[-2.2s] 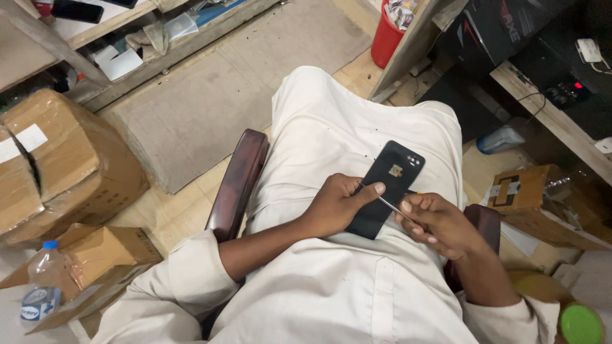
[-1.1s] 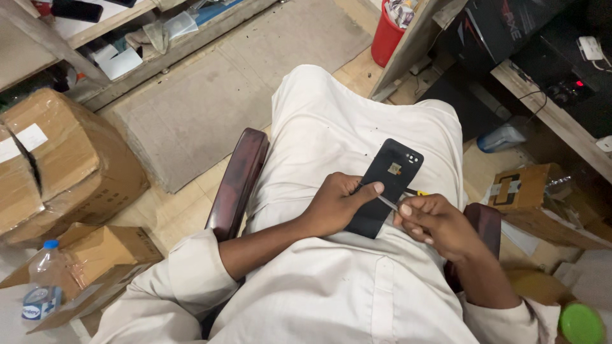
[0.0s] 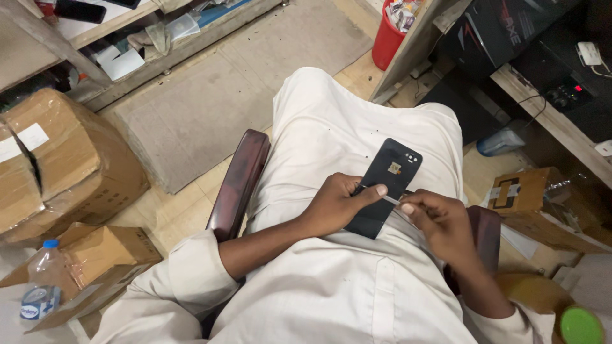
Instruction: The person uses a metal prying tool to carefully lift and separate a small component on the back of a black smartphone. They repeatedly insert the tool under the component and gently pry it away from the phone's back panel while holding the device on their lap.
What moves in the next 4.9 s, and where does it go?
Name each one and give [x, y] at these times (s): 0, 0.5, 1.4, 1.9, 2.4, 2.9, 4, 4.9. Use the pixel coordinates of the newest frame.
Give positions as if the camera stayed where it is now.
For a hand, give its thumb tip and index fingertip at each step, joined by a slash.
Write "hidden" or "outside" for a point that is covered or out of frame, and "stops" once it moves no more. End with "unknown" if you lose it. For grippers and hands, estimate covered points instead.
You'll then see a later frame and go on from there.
left hand: [383, 190]/[377, 207] [377, 188]/[366, 213] [385, 184]/[379, 205] [382, 186]/[371, 206] [379, 190]/[381, 205] [385, 194]/[373, 217] [388, 182]/[368, 205] [387, 189]/[377, 203]
right hand: [404, 207]/[399, 205] [404, 209]/[408, 205] [405, 203]/[400, 209] [402, 207]/[400, 205] [397, 218]/[404, 207] [405, 208]/[402, 231] [415, 209]/[413, 204] [409, 201]/[404, 208]

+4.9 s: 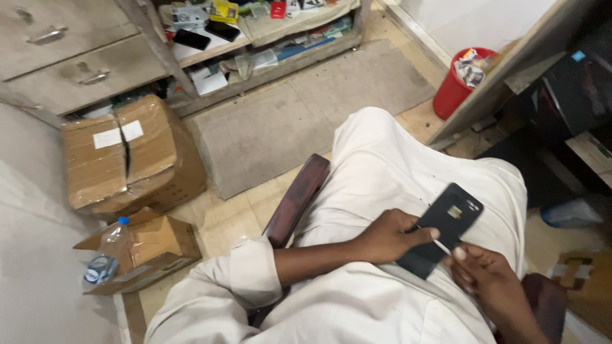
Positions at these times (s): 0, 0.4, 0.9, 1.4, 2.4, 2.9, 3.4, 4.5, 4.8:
thin metal prying tool: [444, 248] [439, 257] [441, 259] [439, 259] [440, 258] [441, 270] [437, 256] [441, 257] [444, 252]
left hand: [435, 234]/[421, 247] [426, 237]/[417, 253] [433, 240]/[418, 260] [433, 241]/[422, 258] [432, 239]/[423, 255] [431, 257]/[404, 269] [427, 240]/[419, 259] [433, 246]/[416, 264] [428, 236]/[419, 258]
right hand: [455, 253]/[448, 260] [440, 271]/[450, 259] [452, 259]/[446, 273] [453, 266]/[450, 269] [448, 266]/[452, 258] [450, 267]/[447, 281] [438, 272]/[450, 262] [454, 258]/[446, 272] [446, 262]/[461, 259]

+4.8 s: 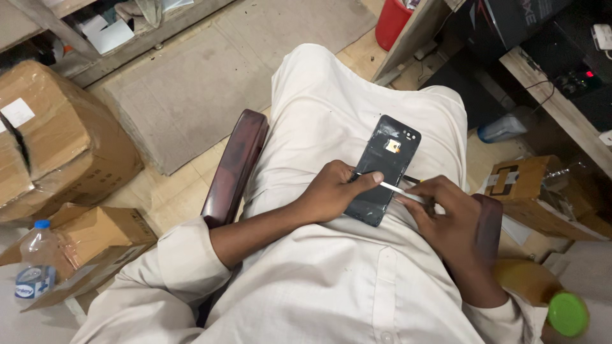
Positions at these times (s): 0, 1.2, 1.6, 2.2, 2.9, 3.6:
black phone back panel: [382, 170] [384, 173] [386, 173] [386, 173] [386, 175] [391, 161]
left hand: [380, 178]/[375, 200] [385, 183]/[375, 200] [385, 182]/[371, 203] [386, 186]/[358, 207] [375, 204]/[369, 186] [373, 179]/[374, 183]
right hand: [399, 200]/[412, 194] [408, 198]/[405, 193] [401, 203]/[408, 196] [403, 196]/[398, 200] [401, 203]/[402, 196] [394, 202]/[404, 192]

